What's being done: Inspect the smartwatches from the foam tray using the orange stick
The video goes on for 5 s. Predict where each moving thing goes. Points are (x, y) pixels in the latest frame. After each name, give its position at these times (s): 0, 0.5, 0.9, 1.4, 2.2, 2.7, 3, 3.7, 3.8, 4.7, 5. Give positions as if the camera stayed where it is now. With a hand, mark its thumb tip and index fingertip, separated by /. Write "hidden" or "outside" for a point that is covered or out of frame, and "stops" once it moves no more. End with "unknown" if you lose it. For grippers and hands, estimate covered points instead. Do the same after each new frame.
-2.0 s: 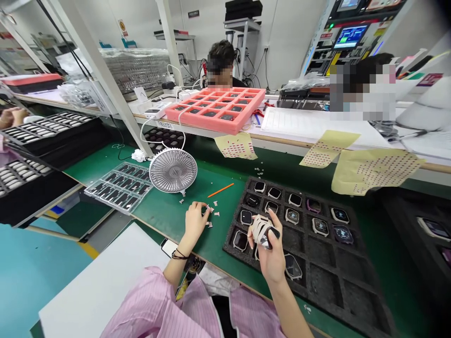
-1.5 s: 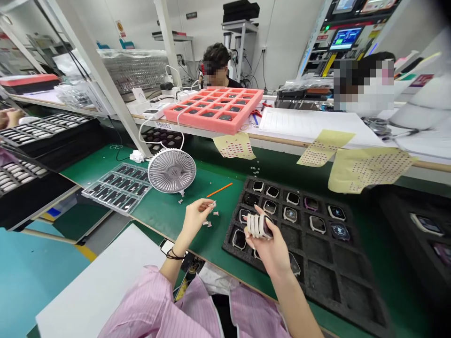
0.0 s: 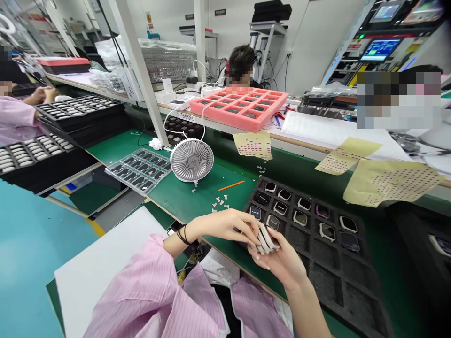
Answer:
stack of four smartwatches: (266, 239) (263, 240) (268, 236) (266, 236) (255, 248) (259, 237) (261, 234) (274, 227) (274, 227) (274, 224) (278, 225)
left hand: (254, 245)/(261, 255) (254, 247)/(250, 240) (256, 238)/(259, 242) (256, 240)/(257, 243) (250, 252)/(242, 243) (218, 198)/(216, 198) (218, 199)/(217, 200) (267, 219)/(269, 216) (264, 217)/(267, 215) (251, 204)/(256, 210) (227, 198)/(227, 196)
right hand: (265, 228)/(255, 232) (260, 228)/(248, 228) (266, 223)/(251, 219) (264, 224)/(250, 221) (252, 236)/(242, 236) (263, 226)/(252, 215) (266, 224)/(256, 212) (280, 222)/(278, 205) (280, 222)/(279, 205) (279, 222)/(285, 207) (284, 220)/(286, 205)

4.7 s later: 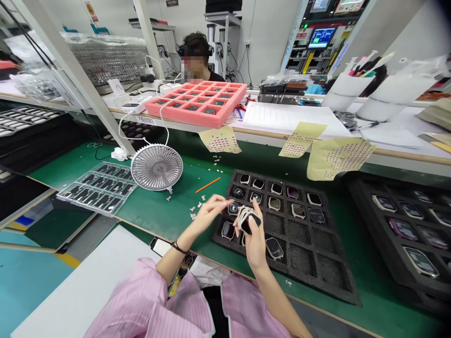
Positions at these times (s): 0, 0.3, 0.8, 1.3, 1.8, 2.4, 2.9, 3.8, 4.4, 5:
stack of four smartwatches: (248, 220) (252, 221) (250, 219) (252, 219) (253, 220) (256, 220) (256, 220) (259, 212) (277, 202) (268, 207)
left hand: (225, 204)/(232, 208) (205, 200)/(204, 199) (239, 212)/(243, 205) (245, 215)/(248, 207) (246, 215)/(249, 207) (249, 220)/(255, 214) (250, 232)/(259, 206) (267, 226)/(266, 206) (256, 196)/(251, 193) (247, 195)/(247, 194)
right hand: (252, 218)/(257, 200) (256, 215)/(258, 198) (254, 216)/(257, 201) (250, 221)/(257, 203) (253, 222)/(260, 204) (256, 221)/(262, 204) (251, 217)/(262, 197) (259, 215)/(253, 208) (273, 198)/(269, 194) (263, 205)/(260, 199)

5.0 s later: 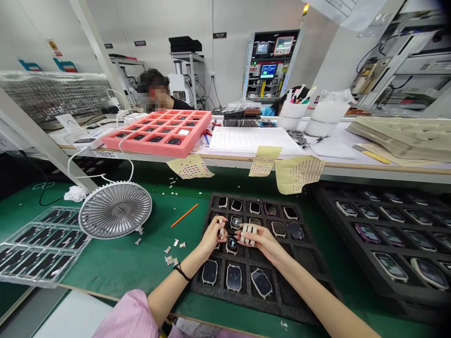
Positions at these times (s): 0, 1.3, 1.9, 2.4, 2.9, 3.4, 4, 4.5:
stack of four smartwatches: (248, 235) (249, 235) (248, 236) (248, 234) (274, 228) (295, 245) (300, 235) hidden
left hand: (226, 224)/(225, 222) (225, 225)/(225, 223) (225, 224)/(225, 223) (224, 222)/(224, 221) (245, 237)/(248, 226) (273, 258)/(278, 236) (292, 271)/(294, 244) (308, 324)/(306, 291)
right hand: (242, 234)/(240, 226) (242, 234)/(239, 227) (242, 235)/(240, 227) (242, 234)/(240, 226) (266, 228)/(264, 217) (289, 245)/(284, 231) (311, 238)/(298, 231) (300, 247)/(293, 238)

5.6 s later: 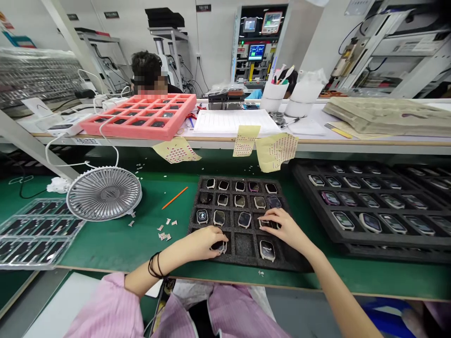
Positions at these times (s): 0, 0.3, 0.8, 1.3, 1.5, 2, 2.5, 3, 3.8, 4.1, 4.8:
stack of three smartwatches: (220, 246) (221, 244) (223, 244) (200, 243) (202, 242) (223, 241) (228, 242) (229, 236) (224, 232) stops
left hand: (216, 252)/(229, 244) (217, 248)/(227, 240) (222, 252)/(226, 241) (195, 248)/(208, 240) (195, 248)/(207, 238) (228, 256)/(231, 229) (232, 256)/(239, 228) (229, 244)/(234, 222) (228, 237)/(228, 225) stops
right hand: (262, 225)/(259, 221) (255, 221)/(254, 215) (266, 217)/(262, 215) (260, 219)/(256, 217) (247, 226)/(242, 224) (220, 240)/(210, 230) (219, 247)/(217, 233) (219, 242)/(219, 231) (214, 240)/(218, 232) stops

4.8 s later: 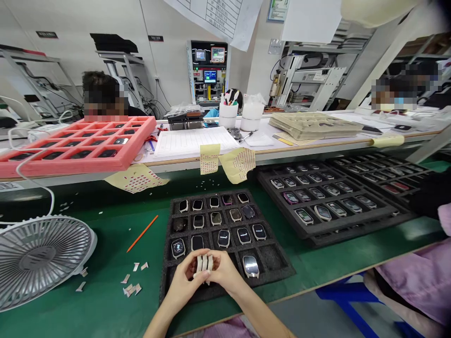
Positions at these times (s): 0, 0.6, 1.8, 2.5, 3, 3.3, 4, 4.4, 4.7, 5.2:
orange stick: (142, 234) (142, 234) (142, 234) (142, 234) (142, 234) (146, 235) (158, 226) (154, 230) stops
silver-framed smartwatch: (184, 205) (184, 205) (184, 205) (184, 205) (184, 205) (184, 205) (176, 209) (168, 214) (165, 216) (167, 220)
left hand: (208, 269)/(209, 253) (208, 269)/(208, 253) (210, 286)/(210, 255) (178, 295)/(188, 273) (149, 242)/(149, 230) (146, 235)/(149, 230) (157, 227)/(164, 229) (156, 226)/(163, 237) stops
right hand: (194, 281)/(197, 266) (194, 279)/(198, 267) (214, 257)/(206, 245) (220, 271)/(212, 259) (228, 245)/(220, 234) (221, 244)/(213, 237) (173, 213)/(174, 209) (157, 206)/(163, 209) (153, 209)/(164, 213) (156, 209)/(168, 220)

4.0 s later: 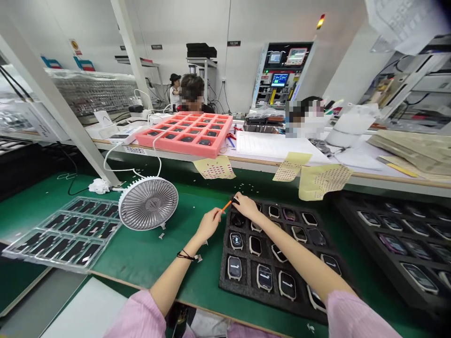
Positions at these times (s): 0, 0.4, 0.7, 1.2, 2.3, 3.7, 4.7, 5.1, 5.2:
orange stick: (223, 210) (226, 213) (227, 212) (231, 215) (194, 240) (238, 229) (229, 225) (213, 228) (207, 232)
silver-framed smartwatch: hidden hidden hidden hidden (255, 207) (248, 220) (240, 226) (259, 200) (260, 203)
left hand: (221, 211)/(225, 215) (228, 210)/(228, 221) (229, 210)/(230, 222) (230, 210)/(230, 222) (201, 238)/(195, 248) (237, 229)/(239, 241) (239, 226)/(233, 237) (219, 229)/(212, 242) (214, 231)/(207, 245)
right hand: (232, 204)/(234, 201) (231, 193)/(232, 198) (231, 194)/(235, 201) (233, 195)/(239, 208) (254, 204)/(259, 206) (242, 206)/(244, 217) (237, 215)/(237, 216) (257, 195)/(257, 196) (258, 198)/(257, 199)

